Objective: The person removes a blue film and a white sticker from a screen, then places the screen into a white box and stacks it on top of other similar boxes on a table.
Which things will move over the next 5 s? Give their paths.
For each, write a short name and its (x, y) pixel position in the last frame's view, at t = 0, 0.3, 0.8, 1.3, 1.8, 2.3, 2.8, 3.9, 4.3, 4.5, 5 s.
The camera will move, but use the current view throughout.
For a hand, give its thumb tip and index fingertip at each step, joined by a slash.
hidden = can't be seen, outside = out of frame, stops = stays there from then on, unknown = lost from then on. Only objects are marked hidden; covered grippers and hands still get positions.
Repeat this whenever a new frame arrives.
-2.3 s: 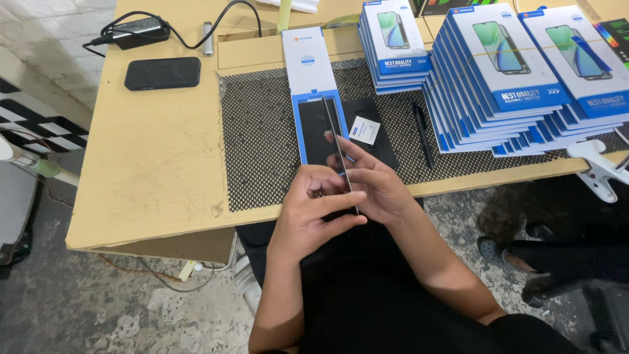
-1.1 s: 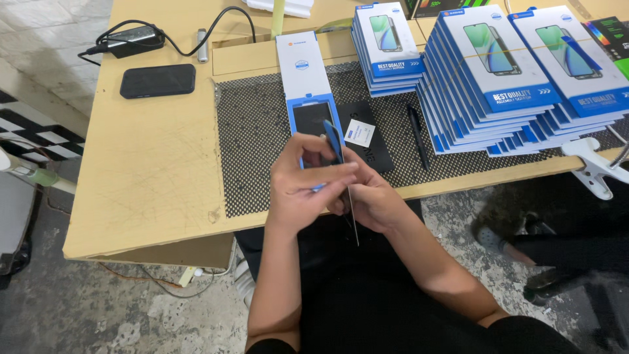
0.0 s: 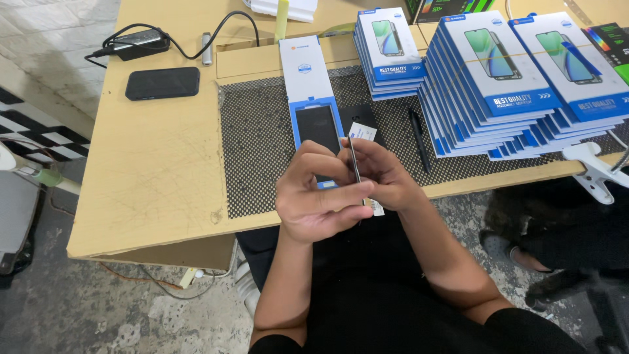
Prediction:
phone screen: (356, 172) (338, 168) (336, 142) (341, 146) (333, 144) (321, 142) (319, 145) (326, 149) (325, 149) (325, 149) (319, 148)
blue protective film: hidden (339, 170) (336, 144) (341, 146) (333, 145) (322, 156) (320, 162) (325, 164) (325, 168) (326, 170) (321, 173)
left hand: (370, 211)/(370, 190) (334, 176)/(328, 166) (341, 188)/(308, 134) (342, 191)/(320, 141) (338, 187)/(311, 140) (330, 185)/(301, 147) (324, 186)/(294, 142) (319, 188)/(298, 140) (317, 190)/(312, 152) (318, 190)/(317, 155) (315, 187)/(296, 143)
right hand: (357, 184)/(345, 141) (347, 180)/(342, 125) (357, 142)/(364, 90) (364, 100)/(360, 87) (348, 103)/(346, 94) (326, 147)/(326, 143) (332, 168)/(331, 162) (358, 116)/(354, 121) (364, 114)/(356, 118) (369, 115)/(360, 119) (356, 150)/(354, 148)

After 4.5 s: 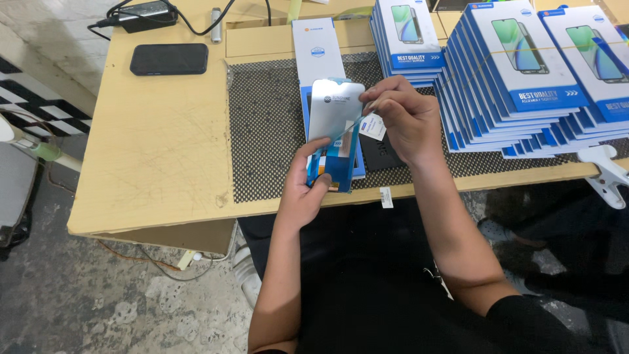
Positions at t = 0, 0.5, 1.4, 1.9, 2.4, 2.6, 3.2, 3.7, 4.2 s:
blue protective film: (334, 156) (330, 159) (332, 166) (341, 165) (346, 168) (343, 167) (339, 163) (342, 166) (345, 168)
white barcode sticker: (386, 198) (386, 198) (386, 198) (386, 189) (350, 143) (339, 140) stops
left hand: (325, 177)/(325, 140) (322, 174)/(305, 127) (324, 169)/(295, 124) (337, 172)/(305, 123) (338, 174)/(312, 126) stops
right hand: (383, 101)/(374, 105) (368, 137)/(365, 135) (418, 198)/(411, 183) (399, 205)/(387, 194) (340, 149)/(343, 129) (332, 141)/(334, 126) (330, 137)/(337, 113) (336, 135)/(375, 74) (419, 134)/(424, 127)

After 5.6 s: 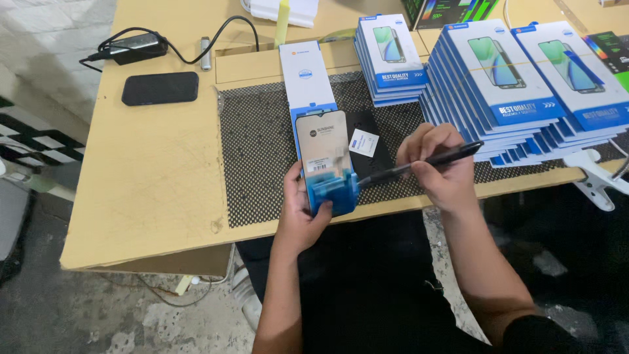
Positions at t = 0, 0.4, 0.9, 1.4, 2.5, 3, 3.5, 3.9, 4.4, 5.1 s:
black pen: (421, 164) (392, 158) (399, 170) (382, 171) (382, 176) (382, 176) (401, 155) (415, 145) (422, 148) (420, 139)
right hand: (409, 162)/(425, 156) (393, 161)/(366, 157) (344, 175)/(348, 170) (332, 175)/(340, 175) (333, 179)/(339, 177) (331, 177)/(338, 177) (338, 168)/(351, 172) (407, 145)/(396, 120) (407, 159)/(400, 124) (417, 156)/(410, 105)

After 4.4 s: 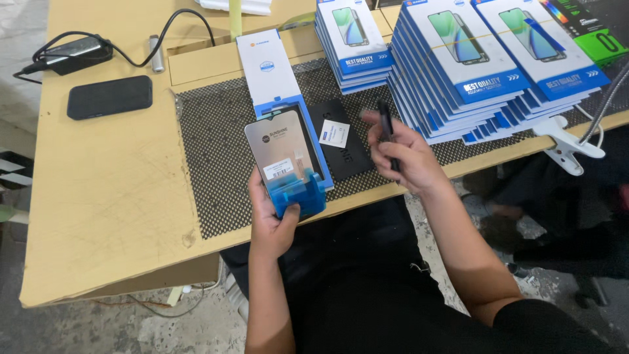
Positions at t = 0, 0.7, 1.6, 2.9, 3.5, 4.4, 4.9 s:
blue protective film: (298, 196) (298, 195) (301, 197) (290, 171) (294, 170) (291, 170) (281, 165)
black pen: (389, 136) (387, 126) (396, 120) stops
left hand: (295, 205)/(265, 160) (295, 205)/(265, 161) (307, 215)/(264, 159) (292, 204)/(269, 160) (294, 206)/(275, 162) (293, 204)/(271, 161) (288, 196)/(257, 157)
right hand: (377, 147)/(367, 111) (388, 142)/(376, 89) (356, 160)/(352, 148) (328, 201)/(312, 174) (328, 191)/(314, 158) (312, 142)/(322, 85) (304, 174)/(304, 124)

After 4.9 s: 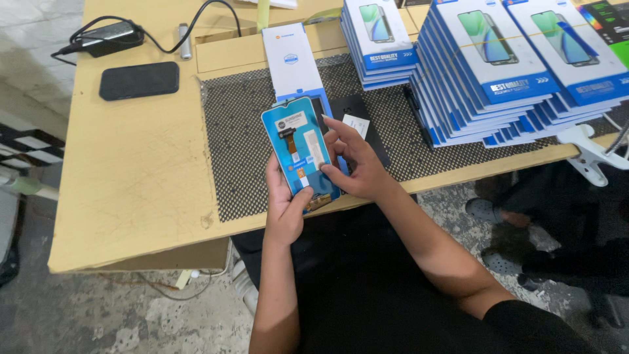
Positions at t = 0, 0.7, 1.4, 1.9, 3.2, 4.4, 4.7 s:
phone screen: (301, 154) (290, 151) (289, 143) (294, 147) (285, 133) (309, 144) (309, 144)
blue protective film: (301, 155) (290, 152) (290, 144) (295, 148) (285, 133) hidden hidden
left hand: (305, 187)/(278, 146) (292, 182)/(268, 147) (304, 195)/(264, 141) (303, 188)/(268, 138) (332, 184)/(267, 141) (295, 149)/(287, 125) (297, 154)/(287, 130)
right hand: (323, 166)/(326, 116) (318, 174)/(308, 153) (317, 179)/(309, 148) (311, 199)/(307, 153) (300, 180)/(296, 147) (347, 144)/(342, 114) (353, 150)/(351, 129)

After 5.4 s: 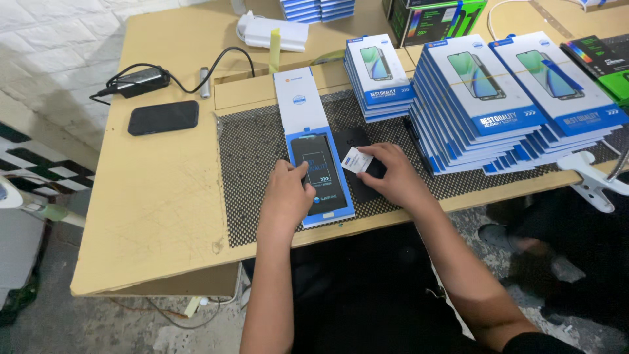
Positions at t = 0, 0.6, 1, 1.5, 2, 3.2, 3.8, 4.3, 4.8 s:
small white card: (357, 160) (360, 159) (361, 161) (360, 160) (362, 157) (314, 172) (315, 173) hidden hidden
black foam sheet with lettering: (360, 165) (360, 165) (360, 165) (360, 165) (360, 165) (360, 164) (332, 156) (318, 172) (316, 172)
left hand: (305, 186)/(305, 166) (315, 188)/(314, 173) (306, 197)/(313, 182) (335, 202)/(325, 183) (338, 210)/(323, 185) (341, 217)/(325, 184) (335, 207)/(303, 168) (322, 214)/(322, 186) (319, 211)/(320, 186)
right hand: (360, 176)/(360, 151) (363, 174)/(365, 147) (364, 177)/(365, 151) (363, 177)/(363, 152) (366, 175)/(369, 149) (372, 195)/(370, 182) (354, 186)/(349, 178) (331, 211)/(327, 204) (332, 208)/(324, 203)

